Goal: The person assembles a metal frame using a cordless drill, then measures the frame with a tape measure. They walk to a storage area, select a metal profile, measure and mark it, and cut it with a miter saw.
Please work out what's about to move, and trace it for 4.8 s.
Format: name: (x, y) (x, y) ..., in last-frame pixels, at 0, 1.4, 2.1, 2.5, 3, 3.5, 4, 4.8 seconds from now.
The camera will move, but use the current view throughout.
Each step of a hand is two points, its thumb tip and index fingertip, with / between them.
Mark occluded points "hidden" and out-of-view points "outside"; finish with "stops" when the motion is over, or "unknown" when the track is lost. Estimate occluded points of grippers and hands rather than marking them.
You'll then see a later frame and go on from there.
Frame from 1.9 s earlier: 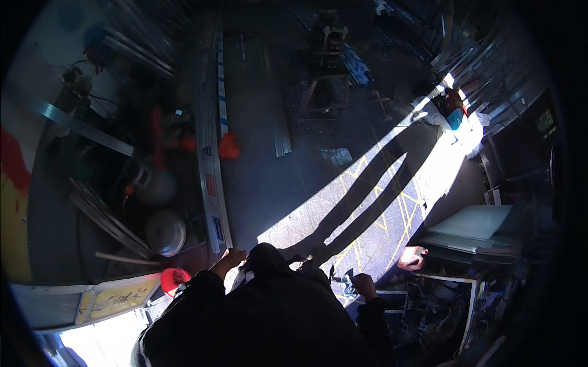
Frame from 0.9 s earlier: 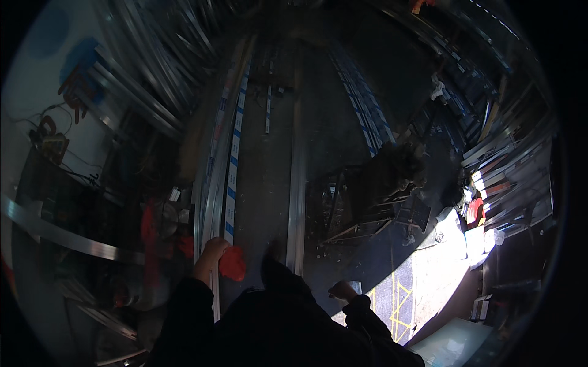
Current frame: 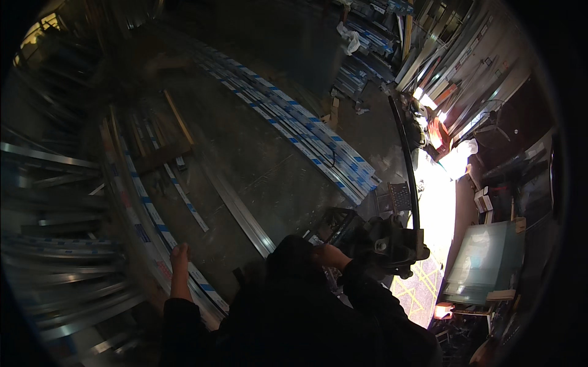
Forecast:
left hand: (183, 243)/(187, 245) (242, 85)/(241, 86) (257, 55)/(257, 58) outside (358, 3)/(357, 2) (357, 2)/(353, 2) (357, 2)/outside outside
right hand: (313, 256)/(315, 255) (335, 70)/(335, 74) (362, 20)/(363, 20) (372, 15)/(373, 13) (368, 15)/(368, 11) (369, 12)/(368, 6) (369, 8)/(368, 3) (365, 2)/outside

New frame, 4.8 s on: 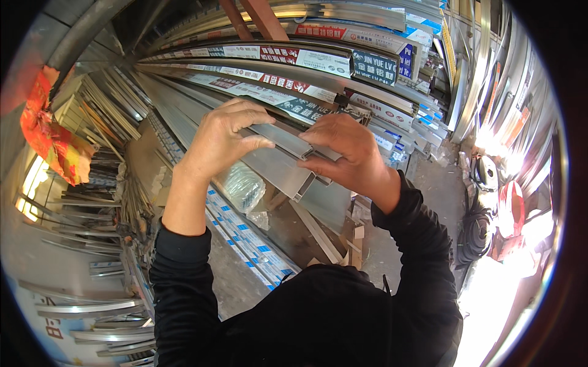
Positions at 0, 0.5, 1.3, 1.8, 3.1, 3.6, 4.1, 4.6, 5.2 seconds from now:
long thin aluminum profile: (280, 138) (270, 135) (272, 140) (266, 133) (225, 79) (196, 103) (65, 201) (43, 253) (103, 239)
bundle of long aluminum profiles: (280, 141) (270, 139) (272, 143) (266, 138) (226, 83) (193, 110) (65, 212) (44, 258) (105, 241)
left hand: (267, 147)/(271, 121) (252, 142)/(252, 117) (255, 148)/(259, 122) (243, 137)/(239, 111) (173, 78)/(184, 73) (146, 113)/(148, 116) (97, 255)/(76, 237) (23, 282)/(19, 276) unknown
right hand: (304, 165)/(306, 140) (299, 167)/(301, 142) (293, 170)/(296, 140) (301, 155)/(297, 133) (410, 267)/(355, 166) unknown

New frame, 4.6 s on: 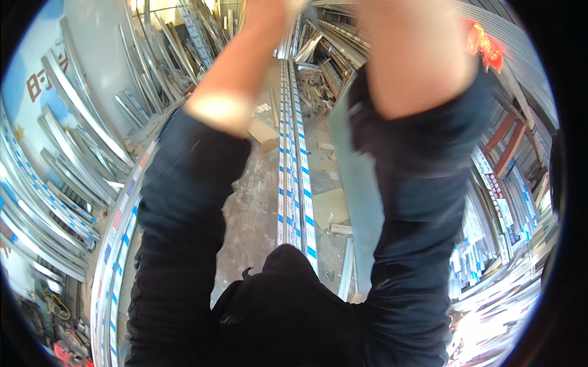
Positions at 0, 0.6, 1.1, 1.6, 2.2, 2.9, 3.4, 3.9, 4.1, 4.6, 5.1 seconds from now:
long thin aluminum profile: (308, 11) (211, 81) (154, 105) (178, 140) (145, 241) (183, 243) (215, 225) (199, 176) (208, 159) (210, 147) (234, 166)
bundle of long aluminum profiles: (308, 14) (211, 85) (154, 107) (179, 142) (147, 242) (185, 243) (216, 226) (200, 178) (209, 160) (211, 147) (236, 166)
right hand: outside (261, 32)/(251, 36) (169, 66)/(163, 73) (191, 89)/(190, 94) (206, 135)/(202, 141) (219, 151)/(218, 158) (226, 136)/(226, 140) (195, 137)/(196, 141) (184, 143)/(181, 151) (271, 125)/(270, 128) (268, 104)/(267, 109)

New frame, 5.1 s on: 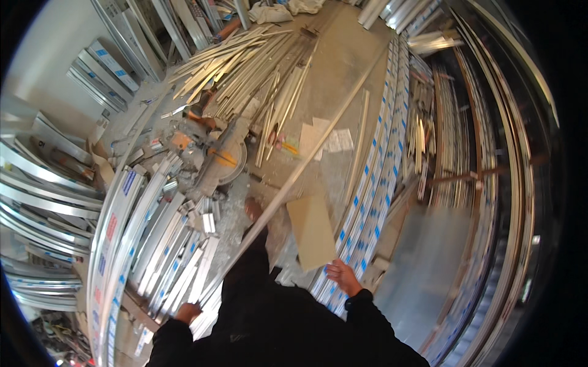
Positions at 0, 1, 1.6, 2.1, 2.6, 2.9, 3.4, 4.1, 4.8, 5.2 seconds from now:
long thin aluminum profile: (241, 250) (254, 197) (229, 186) (206, 202) (201, 213) (220, 218) (223, 226) (226, 223) (216, 226) (196, 229)
bundle of long aluminum profiles: (243, 250) (255, 198) (230, 187) (208, 203) (203, 214) (221, 219) (225, 227) (227, 224) (229, 225) (249, 194)
left hand: (202, 312)/(197, 308) (221, 233)/(214, 232) (210, 218)/(201, 215) (252, 233)/(246, 237) (190, 234)/(190, 224) (207, 237)/(207, 232) (214, 241)/(215, 236) (217, 243)/(215, 237) (217, 245)/(214, 243) (190, 254)/(187, 249)
right hand: (337, 259)/(330, 261) (272, 132)/(273, 136) (259, 141)/(257, 144) (276, 184)/(277, 181) (250, 151)/(244, 146) (265, 149)/(262, 146) (270, 156)/(268, 153) (273, 150)/(274, 149) (273, 151)/(273, 148) (271, 133)/(272, 130)

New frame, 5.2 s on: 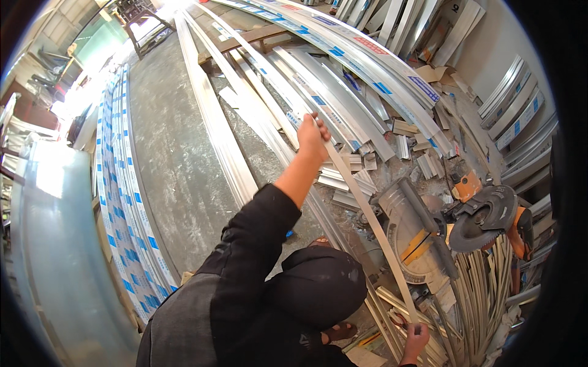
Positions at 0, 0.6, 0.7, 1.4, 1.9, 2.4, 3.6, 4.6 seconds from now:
long thin aluminum profile: (333, 154) (358, 178) (367, 198) (372, 221) (372, 221) (372, 221) (372, 221) (375, 237)
blue tape measure: (288, 235) (289, 231) (291, 232) (312, 247) (360, 279) outside (384, 285) (356, 210)
red pencil: (341, 296) (341, 296) (341, 296) (329, 299) (407, 279) outside outside (418, 354)
left hand: (305, 114)/(316, 115) (285, 238)/(291, 224) (282, 243)/(292, 230) (286, 229)/(286, 218) (349, 240)/(376, 196) outside (384, 270)/(376, 263) (356, 201)/(364, 183)
right hand: (415, 325)/(417, 327) (407, 272)/(414, 270) (408, 271)/(416, 268) (328, 298)/(333, 297) (394, 284)/(387, 281) outside outside (428, 352)/(425, 352)

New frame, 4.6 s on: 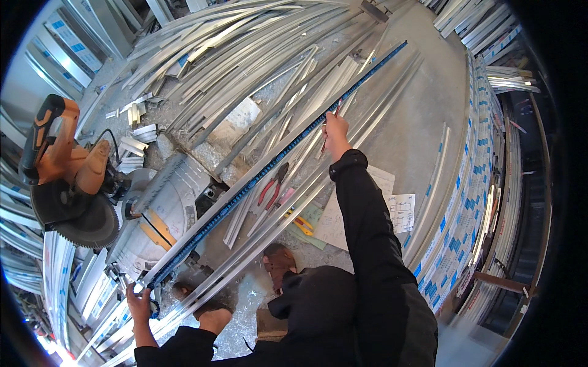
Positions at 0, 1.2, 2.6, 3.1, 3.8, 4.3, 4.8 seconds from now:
long thin aluminum profile: (188, 237) (191, 242) (171, 251) (170, 247) (168, 241) stops
blue tape measure: (150, 303) (155, 302) (141, 293) (142, 288) (137, 295) stops
red pencil: (330, 130) (335, 122) (293, 145) (254, 209) (218, 212) (220, 210) (231, 203)
left hand: (148, 292)/(133, 283) (154, 291)/(141, 280) (139, 279)/(133, 281) (139, 275)/(136, 278) (130, 278)/(129, 282) stops
right hand: (329, 112)/(328, 118) (332, 106)/(332, 111) (289, 119)/(291, 127) (246, 187)/(241, 198) (200, 216)/(195, 211) (198, 216)/(194, 212) (209, 212)/(214, 220)

